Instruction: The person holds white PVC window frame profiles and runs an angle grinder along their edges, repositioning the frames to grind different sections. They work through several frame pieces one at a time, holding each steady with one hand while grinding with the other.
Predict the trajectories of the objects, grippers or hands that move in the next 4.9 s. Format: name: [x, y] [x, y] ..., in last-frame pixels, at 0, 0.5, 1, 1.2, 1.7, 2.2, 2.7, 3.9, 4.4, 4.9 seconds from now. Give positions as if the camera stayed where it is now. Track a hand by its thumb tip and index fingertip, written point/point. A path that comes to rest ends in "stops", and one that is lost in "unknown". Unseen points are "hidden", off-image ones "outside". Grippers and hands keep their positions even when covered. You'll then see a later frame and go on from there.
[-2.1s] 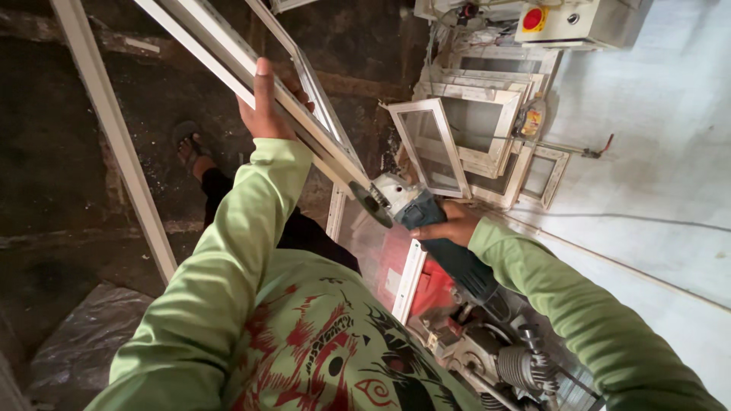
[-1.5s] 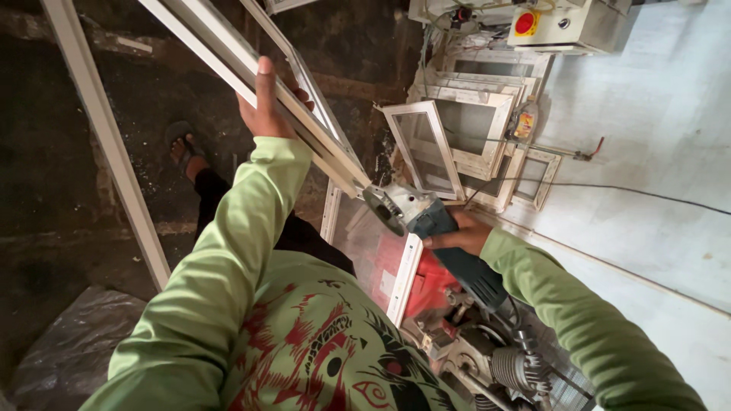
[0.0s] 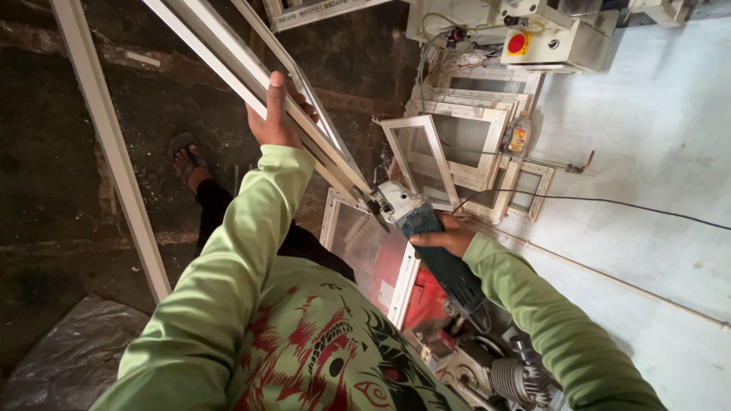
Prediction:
angle grinder: [432, 239] [439, 252] [432, 242] [431, 247] [441, 249] [446, 252] [448, 227] [420, 32] hidden hidden
small white PVC window frame: [274, 91] [272, 91] [275, 95] [276, 97] [270, 79] [252, 16] [224, 27] hidden hidden hidden
left hand: [275, 70]/[269, 74] [271, 67]/[270, 74] [272, 72]/[269, 78] [272, 72]/[269, 78] [280, 56]/[267, 52] outside [213, 88]/[165, 41] unknown
right hand: [415, 240]/[410, 226] [422, 252]/[417, 241] [416, 245]/[409, 234] [415, 250]/[411, 242] [428, 255]/[422, 238] [442, 242]/[434, 244] [449, 214]/[438, 212] [376, 69]/[365, 73] unknown

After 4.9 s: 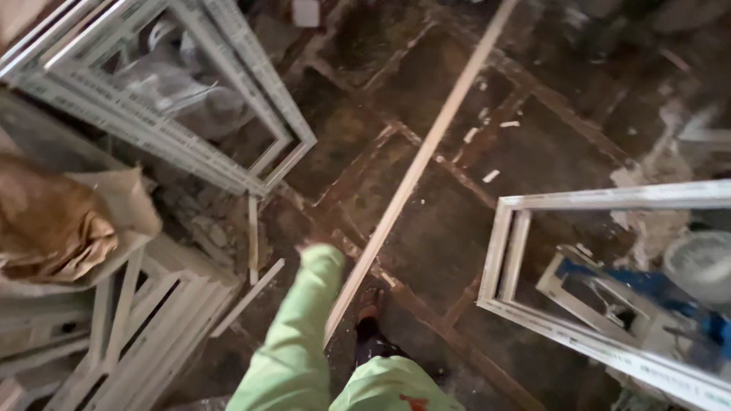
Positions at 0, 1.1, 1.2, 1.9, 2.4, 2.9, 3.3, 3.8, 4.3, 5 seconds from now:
large white PVC window frame: [617, 274] [704, 300] [698, 298] [526, 301] [543, 324] [524, 305] [532, 298] [549, 310] stops
left hand: [340, 248]/[320, 224] outside outside [548, 330]/[585, 338] outside [593, 375]/[590, 361] outside/[632, 407] outside outside outside

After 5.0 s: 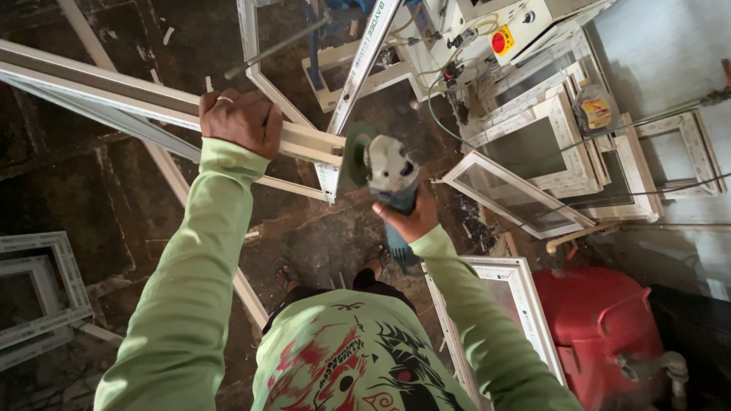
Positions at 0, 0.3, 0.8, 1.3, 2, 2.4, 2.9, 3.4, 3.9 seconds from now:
angle grinder: [394, 192] [407, 192] [417, 168] [387, 208] [410, 188] [439, 153] [469, 248] [452, 327] [415, 322]
large white PVC window frame: [171, 122] [171, 121] [171, 123] [170, 125] [169, 126] [165, 131] [176, 144] [190, 183] [198, 210]
left hand: [276, 109]/[271, 122] [278, 108]/[269, 122] [278, 112]/[271, 125] [278, 114]/[271, 127] [279, 115]/[269, 128] [268, 125]/[257, 127] [186, 132]/[201, 127] [180, 192]/[201, 165] [185, 221]/[223, 207]
right hand: [379, 208]/[394, 180] [392, 212]/[410, 179] [406, 201]/[429, 158] [375, 225]/[382, 204] [405, 215]/[428, 175] [433, 187]/[455, 149] [457, 261]/[464, 245] [435, 339]/[444, 322] [395, 337]/[407, 312]

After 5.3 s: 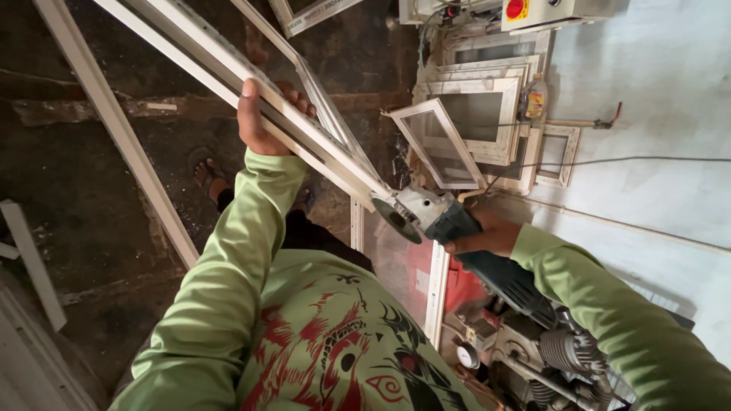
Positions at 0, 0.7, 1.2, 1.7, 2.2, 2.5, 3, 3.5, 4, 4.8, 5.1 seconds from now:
left hand: [245, 88]/[264, 57] [252, 84]/[264, 54] [254, 84]/[267, 52] [255, 83]/[268, 50] [252, 82]/[282, 73] [257, 81]/[269, 51] [257, 80]/[280, 61] [260, 82]/[271, 50] [259, 85]/[270, 53] [262, 80]/[273, 48] [263, 80]/[272, 48]

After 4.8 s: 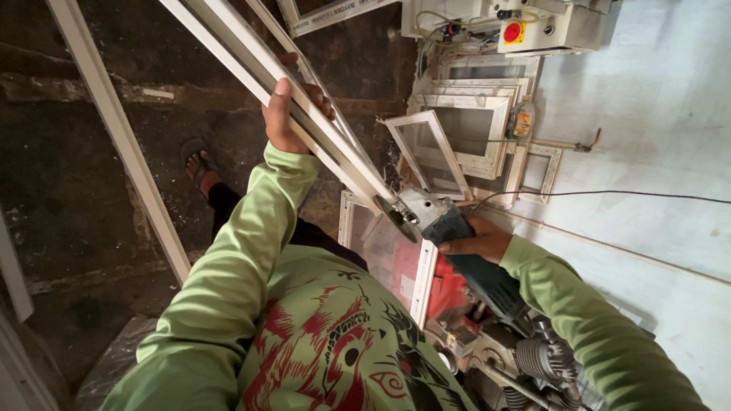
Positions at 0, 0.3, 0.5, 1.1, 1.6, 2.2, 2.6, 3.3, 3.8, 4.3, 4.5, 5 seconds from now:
angle grinder: [457, 241] [458, 242] [462, 247] [467, 249] [458, 248] [441, 263] [429, 254] [434, 248] [437, 233] [454, 213] [468, 205] [465, 189]
large white PVC window frame: [289, 86] [289, 84] [288, 85] [287, 86] [287, 82] [262, 99] [334, 34] [377, 20] [337, 2] [372, 28] [353, 20] [374, 11]
left hand: [283, 79]/[293, 50] [283, 80]/[292, 49] [284, 79]/[292, 47] [279, 86]/[289, 57] [276, 67]/[278, 45] [287, 10]/outside [287, 34]/outside [396, 54]/[422, 28] [382, 3]/outside [419, 102]/[454, 39] [410, 109]/[413, 53] [423, 126]/[429, 66]
right hand: [444, 250]/[438, 236] [447, 250]/[441, 239] [454, 256]/[449, 244] [457, 257]/[451, 246] [449, 263]/[450, 249] [437, 254]/[431, 251] [427, 248]/[420, 244] [432, 243]/[426, 236] [434, 232]/[429, 221] [448, 217]/[446, 204] [459, 212]/[462, 194] [449, 204]/[470, 178]

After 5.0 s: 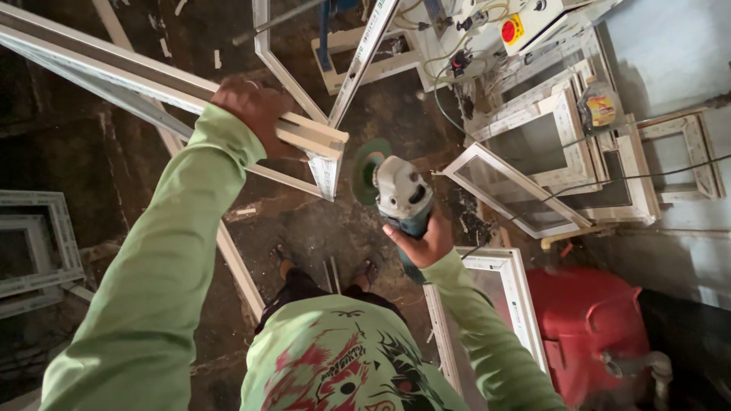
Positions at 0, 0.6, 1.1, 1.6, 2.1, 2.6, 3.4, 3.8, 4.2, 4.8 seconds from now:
angle grinder: [404, 208] [393, 197] [409, 190] [404, 183] [401, 204] [384, 201] [399, 181] [411, 192] [382, 210] [409, 182]
right hand: [388, 229]/[409, 195] [377, 221]/[399, 189] [390, 210]/[415, 174] [393, 210]/[413, 171] [384, 220]/[401, 190] [369, 218]/[385, 190] [401, 210]/[425, 172] [393, 215]/[415, 178] [362, 230]/[377, 207] [402, 215]/[431, 182]

